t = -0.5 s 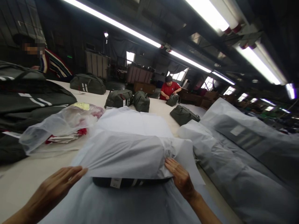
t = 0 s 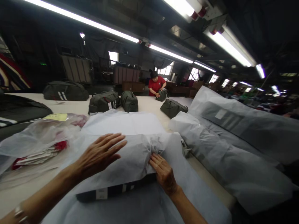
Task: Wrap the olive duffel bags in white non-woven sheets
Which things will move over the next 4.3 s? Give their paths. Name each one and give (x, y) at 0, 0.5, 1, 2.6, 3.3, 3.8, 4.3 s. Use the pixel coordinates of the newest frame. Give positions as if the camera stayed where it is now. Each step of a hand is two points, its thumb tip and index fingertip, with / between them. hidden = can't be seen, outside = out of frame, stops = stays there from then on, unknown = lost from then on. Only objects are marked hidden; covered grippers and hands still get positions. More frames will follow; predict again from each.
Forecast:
olive duffel bag with white stripes: (119, 174) (126, 171) (130, 171) (119, 176) (111, 179) (118, 181) (118, 181)
white non-woven sheet: (124, 159) (126, 157) (128, 155) (114, 160) (114, 163) (128, 187) (118, 176)
left hand: (117, 157)/(125, 147) (141, 169)/(150, 158) (145, 170)/(152, 157) (142, 171)/(152, 160) (124, 172)/(134, 166) outside outside
right hand: (158, 167)/(149, 161) (171, 200)/(166, 191) outside outside/(185, 216) (151, 136)/(153, 137) stops

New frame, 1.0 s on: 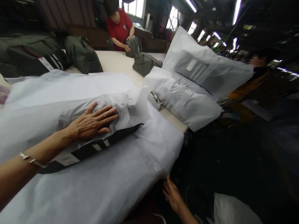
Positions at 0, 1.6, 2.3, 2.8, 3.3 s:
olive duffel bag with white stripes: (91, 136) (78, 144) (61, 151) (72, 151) (72, 151)
white non-woven sheet: (91, 121) (58, 132) (62, 134) (98, 148) (68, 146)
left hand: (111, 131)/(118, 117) (108, 132)/(117, 119) (79, 140)/(91, 130) outside outside
right hand: (169, 177)/(165, 177) (154, 155)/(150, 151) (111, 94)/(115, 96) (117, 97)/(118, 97) (113, 98)/(116, 97)

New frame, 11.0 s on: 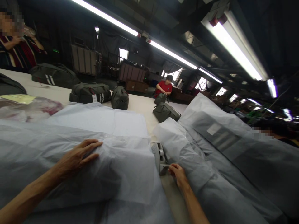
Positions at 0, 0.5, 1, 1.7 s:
white non-woven sheet: (75, 165) (66, 168) (60, 169) (12, 169)
piece of clear tape: (166, 166) hidden hidden (26, 141)
left hand: (97, 152)/(101, 144) (92, 159)/(98, 142) (10, 142)/(14, 140) (13, 145)/(16, 144)

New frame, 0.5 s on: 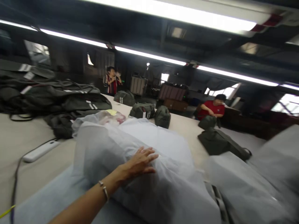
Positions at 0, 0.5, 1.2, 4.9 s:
olive duffel bag with white stripes: (135, 174) (135, 174) (135, 174) (124, 166)
white non-woven sheet: (135, 168) (124, 166) (96, 141) (126, 154)
left hand: (152, 169)/(155, 155) (112, 138)/(113, 137) (112, 140)/(112, 139) unknown

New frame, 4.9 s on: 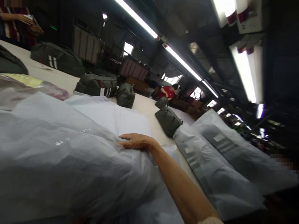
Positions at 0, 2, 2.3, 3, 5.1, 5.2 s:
olive duffel bag with white stripes: (75, 171) (162, 131) stops
white non-woven sheet: (77, 162) (162, 128) stops
white non-woven sheet: (96, 112) hidden (33, 215) (19, 221) (72, 139) (71, 139)
white non-woven sheet: hidden hidden hidden (142, 180) (134, 136) (135, 136)

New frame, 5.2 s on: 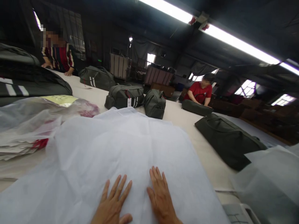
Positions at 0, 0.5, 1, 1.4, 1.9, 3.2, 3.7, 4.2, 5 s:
white non-woven sheet: (96, 168) (93, 168) (94, 169) (94, 169) (91, 165) hidden hidden (93, 174) (93, 162)
white non-woven sheet: (180, 171) (178, 170) (178, 171) (178, 172) (178, 175) (183, 194) stops
piece of clear tape: hidden hidden hidden hidden hidden outside outside (209, 206) (147, 143)
left hand: (126, 215)/(132, 184) (126, 220)/(127, 187) (128, 215)/(133, 181) (130, 214)/(134, 182) (133, 178)/(136, 166) unknown
right hand: (150, 190)/(150, 174) (145, 190)/(148, 173) (144, 193)/(148, 176) (147, 188)/(150, 171) (137, 164)/(140, 154) outside outside unknown

